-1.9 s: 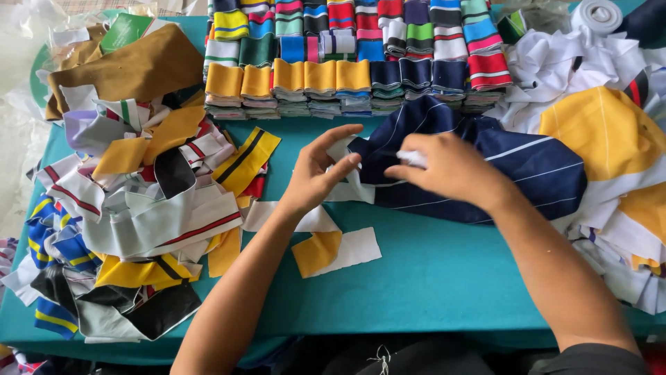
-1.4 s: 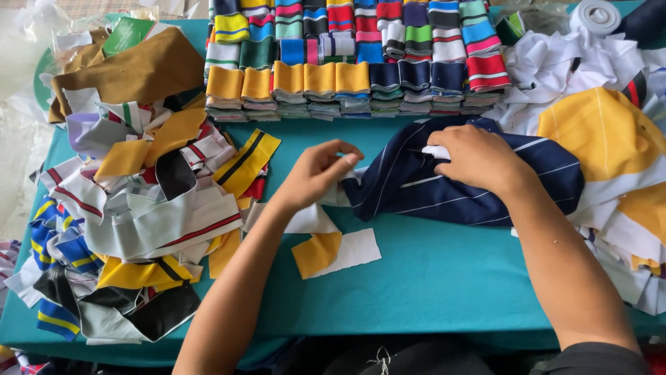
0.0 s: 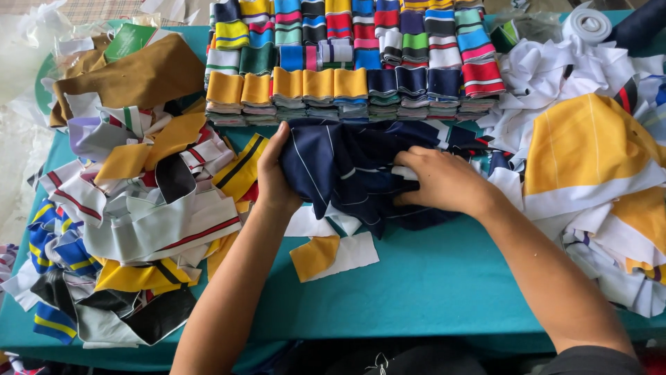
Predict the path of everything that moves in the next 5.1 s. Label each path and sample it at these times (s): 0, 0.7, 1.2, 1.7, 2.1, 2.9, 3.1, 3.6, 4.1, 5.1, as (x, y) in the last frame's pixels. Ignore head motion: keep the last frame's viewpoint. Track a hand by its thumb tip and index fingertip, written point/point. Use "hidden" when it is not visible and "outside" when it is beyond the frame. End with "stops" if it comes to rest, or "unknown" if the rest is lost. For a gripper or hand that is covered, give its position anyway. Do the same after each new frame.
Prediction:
navy pinstriped fabric with white trim: (359, 167) (375, 159) (366, 140) (363, 174) (371, 168) (374, 174) (385, 168) (394, 125) (374, 147) (389, 138)
thread snips with white handle: (402, 172) (479, 131) (553, 90) (427, 169) (415, 195) (459, 159) (488, 138) (524, 71) (444, 140) (397, 173)
left hand: (286, 112)/(302, 135) (276, 115)/(289, 120) (320, 183)/(308, 166) (319, 156)/(347, 163) (336, 145)/(369, 153) (309, 148)/(350, 153) (325, 138)/(345, 148) (305, 103)/(328, 105) (346, 136)/(336, 141) (360, 160)/(358, 160)
right hand: (403, 202)/(395, 166) (464, 150)/(460, 126) (525, 81)/(526, 84) (422, 172)/(419, 166) (399, 178)/(397, 185) (417, 161)/(421, 158) (453, 139)/(468, 137) (485, 86)/(532, 53) (427, 144)/(442, 120) (394, 171)/(391, 167)

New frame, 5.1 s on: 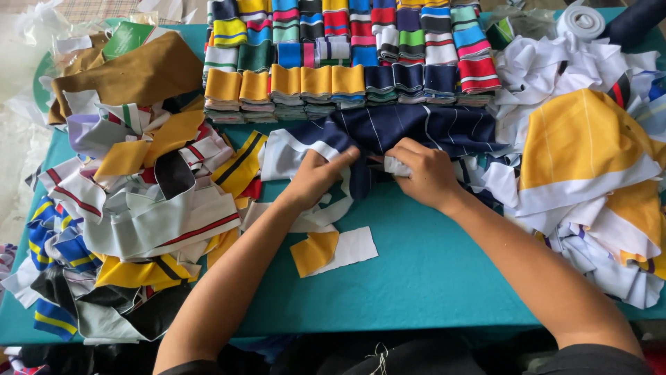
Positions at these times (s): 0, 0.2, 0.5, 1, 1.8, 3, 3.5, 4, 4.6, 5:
thread snips with white handle: (393, 165) (403, 159) (412, 151) (414, 149) (406, 138) (405, 139) (405, 140) (404, 142) (401, 141) (399, 152)
left hand: (357, 152)/(355, 152) (333, 132)/(345, 145) (360, 160)/(358, 166) (345, 134)/(344, 145) (353, 125)/(353, 124) (362, 151)/(374, 140) (358, 143)/(371, 131) (351, 142)/(371, 136) (347, 137)/(365, 128) (359, 139)/(353, 111)
right hand: (390, 163)/(387, 159) (396, 154)/(389, 153) (398, 146)/(395, 142) (392, 147)/(398, 140) (384, 134)/(394, 124) (390, 135)/(389, 128) (390, 137)/(389, 130) (389, 138)/(387, 132) (388, 139)/(386, 129) (387, 153)/(381, 141)

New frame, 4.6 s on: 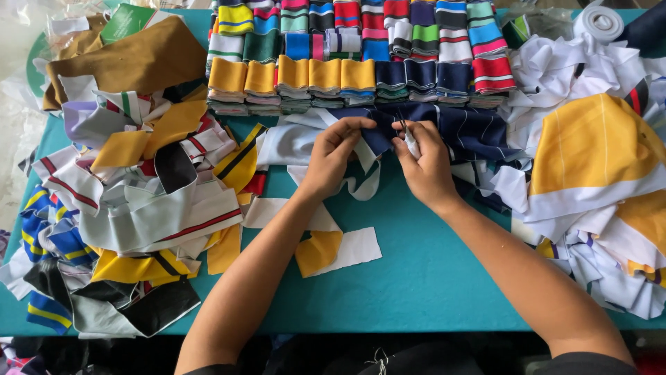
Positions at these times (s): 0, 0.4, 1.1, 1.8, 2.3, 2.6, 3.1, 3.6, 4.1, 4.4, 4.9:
navy pinstriped fabric with white trim: (383, 127) (385, 124) (388, 123) (390, 122) (389, 122) (390, 120) (390, 121) (393, 120) (396, 133) (400, 130) (400, 127)
thread snips with white handle: (410, 140) (409, 151) (399, 133) (399, 132) (399, 134) (396, 132) (394, 135) (395, 135) (386, 170) (389, 169) (391, 167)
left hand: (355, 133)/(373, 125) (367, 136)/(363, 106) (372, 155)/(381, 121) (377, 146)/(379, 110) (363, 144)/(366, 119) (362, 141)/(364, 118) (368, 141)/(366, 121) (362, 136)/(360, 116) (358, 144)/(357, 108) (369, 150)/(366, 109) (372, 152)/(359, 103)
right hand: (396, 137)/(395, 126) (396, 152)/(390, 139) (400, 137)/(391, 128) (409, 134)/(392, 130) (408, 133)/(392, 128) (403, 134)/(389, 127) (401, 137)/(388, 133) (402, 137)/(389, 132) (390, 159)/(374, 167) (392, 158)/(376, 171) (393, 149)/(390, 181)

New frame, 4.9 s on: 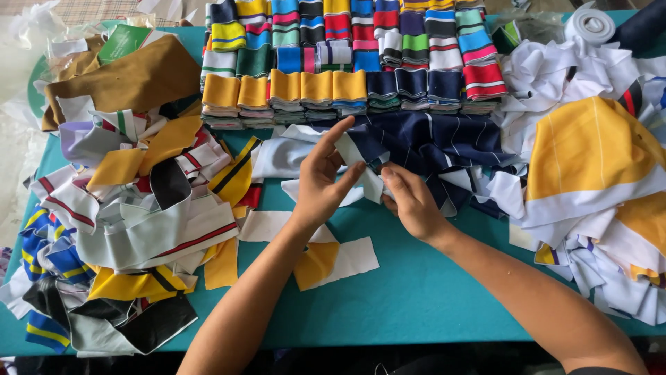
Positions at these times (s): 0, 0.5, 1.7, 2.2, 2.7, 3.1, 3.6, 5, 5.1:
left hand: (363, 166)/(348, 118) (370, 171)/(356, 121) (370, 173)/(354, 121) (374, 176)/(362, 122) (378, 182)/(367, 124) (377, 182)/(366, 123) (380, 189)/(372, 123) (380, 204)/(377, 129) (373, 200)/(367, 123)
right hand: (384, 162)/(383, 194) (383, 168)/(387, 198) (387, 165)/(384, 193) (387, 166)/(382, 191) (387, 165)/(385, 191) (387, 164)/(388, 192) (388, 163)/(390, 192) (376, 165)/(390, 197) (376, 171)/(395, 202)

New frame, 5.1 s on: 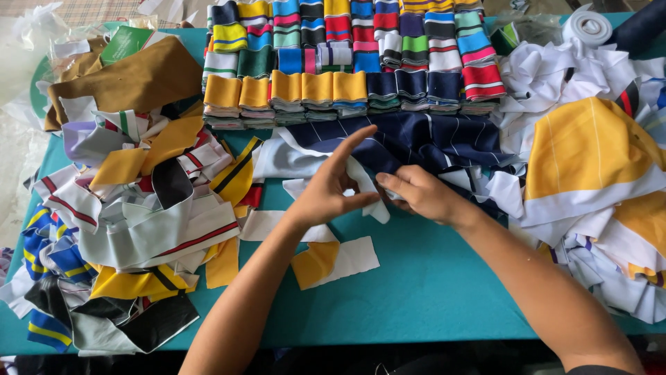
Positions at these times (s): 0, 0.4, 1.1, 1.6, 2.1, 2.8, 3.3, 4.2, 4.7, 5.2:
navy pinstriped fabric with white trim: (393, 143) (386, 141) (379, 166) (382, 155) (376, 103) (387, 142) (382, 170) (391, 164) (386, 159) (375, 148)
thread snips with white handle: (389, 190) (444, 159) (478, 153) (444, 151) (475, 98) (472, 119) (449, 154) (499, 147) (480, 148) (416, 154)
left hand: (374, 200)/(368, 123) (316, 143)/(324, 119) (320, 183)/(323, 158) (358, 164)/(370, 160) (315, 107)/(333, 69) (363, 154)/(365, 135) (349, 181)/(354, 174) (340, 165)/(349, 154) (312, 136)/(331, 127) (361, 155)/(354, 122)
right hand: (377, 172)/(396, 202) (433, 172)/(441, 144) (479, 165)/(468, 152) (427, 165)/(434, 124) (462, 103)/(461, 95) (476, 132)/(470, 112) (470, 166)/(453, 144) (505, 164)/(511, 145) (479, 159)/(470, 150) (400, 176)/(405, 145)

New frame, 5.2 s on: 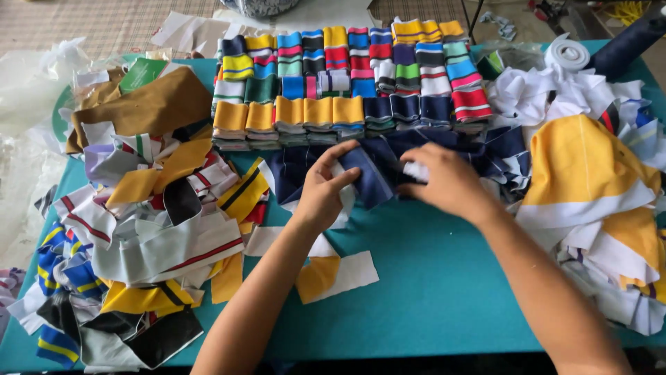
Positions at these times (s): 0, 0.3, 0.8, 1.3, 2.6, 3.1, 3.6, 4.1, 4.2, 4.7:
thread snips with white handle: (414, 171) (421, 163) (391, 183) (394, 178) (381, 191) (380, 183) (383, 189) (389, 174) (389, 173) (380, 195)
left hand: (361, 171)/(354, 141) (321, 155)/(312, 131) (392, 195)/(383, 174) (378, 194)/(376, 207) (369, 181)/(369, 191) (367, 178)/(369, 188) (371, 183)/(370, 188) (363, 180)/(374, 169) (360, 179)/(370, 168) (369, 182)/(369, 176)
right hand: (399, 191)/(403, 162) (404, 173)/(399, 165) (406, 165)/(373, 147) (394, 169)/(377, 177) (381, 177)/(368, 177) (380, 170)/(378, 175) (382, 174)/(370, 176) (382, 176)/(381, 175) (383, 176)/(382, 176) (384, 180)/(373, 203)

